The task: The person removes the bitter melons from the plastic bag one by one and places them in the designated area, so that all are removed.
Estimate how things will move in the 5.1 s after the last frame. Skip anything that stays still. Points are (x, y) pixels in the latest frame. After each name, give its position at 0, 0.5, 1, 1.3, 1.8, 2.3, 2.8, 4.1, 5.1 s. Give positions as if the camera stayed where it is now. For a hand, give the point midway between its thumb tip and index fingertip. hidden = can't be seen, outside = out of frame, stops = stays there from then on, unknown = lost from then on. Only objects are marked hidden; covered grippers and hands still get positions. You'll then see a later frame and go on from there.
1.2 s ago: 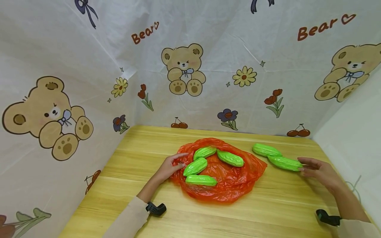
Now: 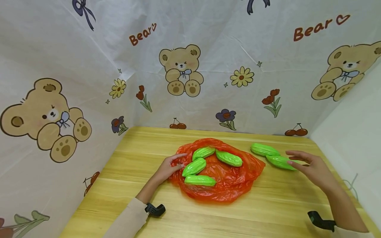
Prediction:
right hand: (291, 158) (279, 158) (269, 159) (264, 157) (253, 157) (240, 160) (228, 162) (215, 168) (214, 174)

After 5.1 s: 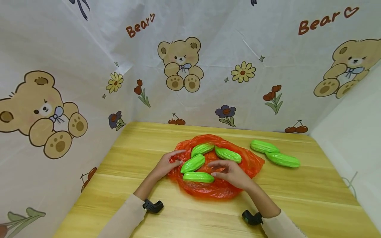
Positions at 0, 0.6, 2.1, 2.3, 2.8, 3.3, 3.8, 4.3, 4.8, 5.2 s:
right hand: (212, 171) (210, 174) (208, 179) (208, 179) (207, 179) (207, 180) (208, 178) (209, 177) stops

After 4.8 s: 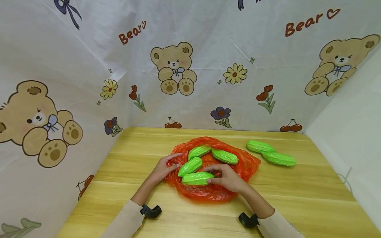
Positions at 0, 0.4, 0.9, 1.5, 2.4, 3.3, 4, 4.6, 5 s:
green bitter melon: (198, 178) (199, 178) (199, 178) (202, 173) (210, 164) (220, 158) (233, 158) (242, 159) (248, 163)
right hand: (207, 177) (207, 177) (208, 176) (212, 171) (220, 163) (231, 156) (245, 157) (255, 159) (260, 162)

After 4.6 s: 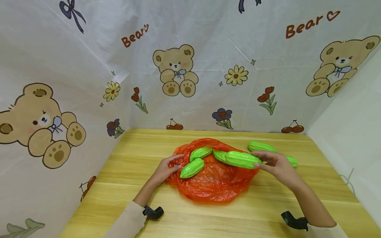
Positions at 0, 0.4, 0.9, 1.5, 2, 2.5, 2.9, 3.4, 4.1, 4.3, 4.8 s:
green bitter melon: (244, 160) (249, 164) (255, 166) (261, 167) (267, 169) (276, 171) (280, 173) (286, 174) (292, 175) stops
right hand: (257, 159) (262, 163) (267, 165) (274, 168) (281, 170) (290, 172) (296, 174) (302, 175) (307, 176) (307, 175) (307, 173)

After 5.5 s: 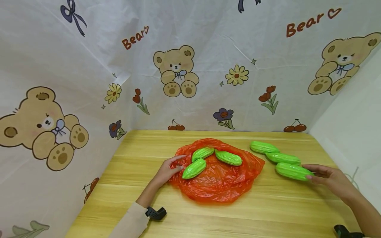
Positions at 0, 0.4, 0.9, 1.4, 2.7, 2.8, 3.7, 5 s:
right hand: (309, 172) (309, 171) (309, 171) (310, 171) (305, 163) (303, 163) (271, 164) (224, 164)

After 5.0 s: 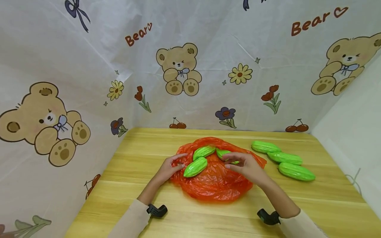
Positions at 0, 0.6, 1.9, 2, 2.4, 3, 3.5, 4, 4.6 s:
right hand: (226, 163) (216, 161) (207, 161) (206, 161) (207, 164) (204, 168) (203, 170) (207, 171) (211, 170)

